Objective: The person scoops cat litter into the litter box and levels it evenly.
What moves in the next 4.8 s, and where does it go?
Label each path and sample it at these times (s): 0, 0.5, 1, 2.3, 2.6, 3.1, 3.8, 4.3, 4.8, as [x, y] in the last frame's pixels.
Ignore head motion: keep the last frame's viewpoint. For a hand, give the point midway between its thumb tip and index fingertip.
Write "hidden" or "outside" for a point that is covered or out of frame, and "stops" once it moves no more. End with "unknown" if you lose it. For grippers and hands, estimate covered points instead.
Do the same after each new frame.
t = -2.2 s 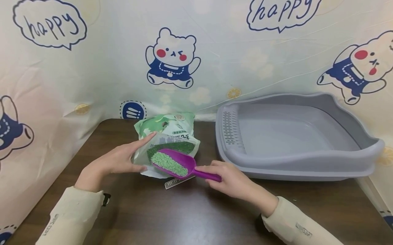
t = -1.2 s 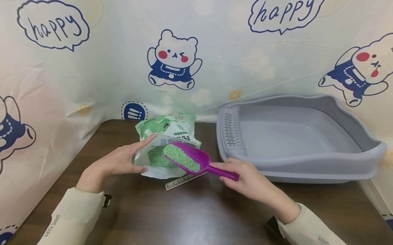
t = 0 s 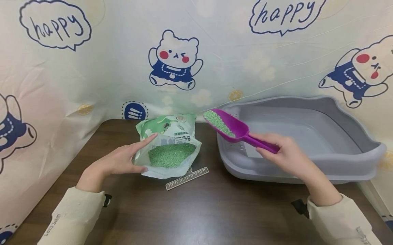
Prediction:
purple plastic scoop: [236, 130] [252, 124] [271, 119] [290, 124] [288, 126] [290, 133] [291, 137] [294, 137] [298, 136]
right hand: [248, 145] [263, 139] [281, 132] [299, 131] [298, 132] [299, 136] [301, 137] [304, 136] [309, 136]

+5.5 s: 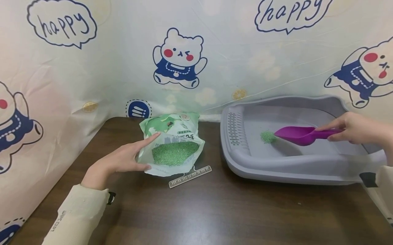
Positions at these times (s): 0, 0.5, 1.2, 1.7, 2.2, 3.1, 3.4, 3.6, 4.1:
purple plastic scoop: [304, 135] [299, 133] [284, 129] [259, 135] [232, 143] [199, 160] [196, 160] [195, 160] [192, 159]
right hand: [318, 136] [314, 137] [299, 138] [272, 145] [246, 152] [209, 163] [205, 163] [202, 162] [198, 161]

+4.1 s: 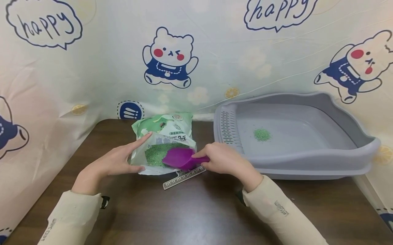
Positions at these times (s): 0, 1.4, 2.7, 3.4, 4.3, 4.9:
purple plastic scoop: [185, 159] [172, 155] [179, 161] [184, 158] [209, 146] [240, 135]
right hand: [191, 162] [178, 159] [188, 171] [196, 170] [222, 163] [252, 152]

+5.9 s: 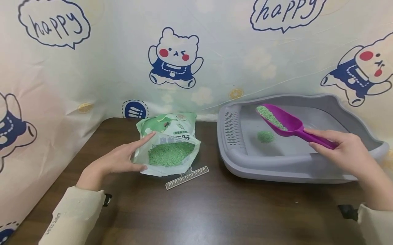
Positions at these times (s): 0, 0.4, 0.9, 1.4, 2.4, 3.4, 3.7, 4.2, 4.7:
purple plastic scoop: [290, 125] [297, 125] [299, 131] [301, 134] [308, 135] [295, 130] [282, 127] [247, 142] [223, 150]
right hand: [303, 138] [309, 137] [310, 137] [312, 137] [319, 135] [308, 136] [295, 139] [263, 154] [238, 160]

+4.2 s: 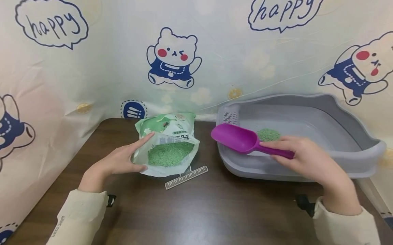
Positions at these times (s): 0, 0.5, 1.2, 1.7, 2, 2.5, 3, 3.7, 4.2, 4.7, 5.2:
purple plastic scoop: [246, 141] [222, 149] [195, 161] [192, 160] [190, 160] [183, 156] [178, 154] [176, 153] [178, 155] stops
right hand: [262, 153] [237, 159] [204, 166] [198, 165] [195, 164] [187, 160] [182, 157] [180, 158] [184, 162] [186, 167] [189, 168]

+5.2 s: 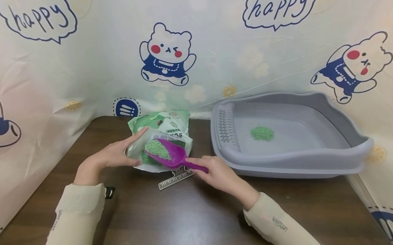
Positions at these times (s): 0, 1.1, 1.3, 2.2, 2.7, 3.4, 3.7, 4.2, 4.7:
purple plastic scoop: [174, 156] [181, 156] [186, 154] [217, 139] [238, 133] [264, 128] [275, 125] [289, 122] [296, 123]
right hand: [183, 167] [192, 169] [198, 168] [228, 155] [249, 150] [274, 144] [284, 141] [299, 135] [306, 135]

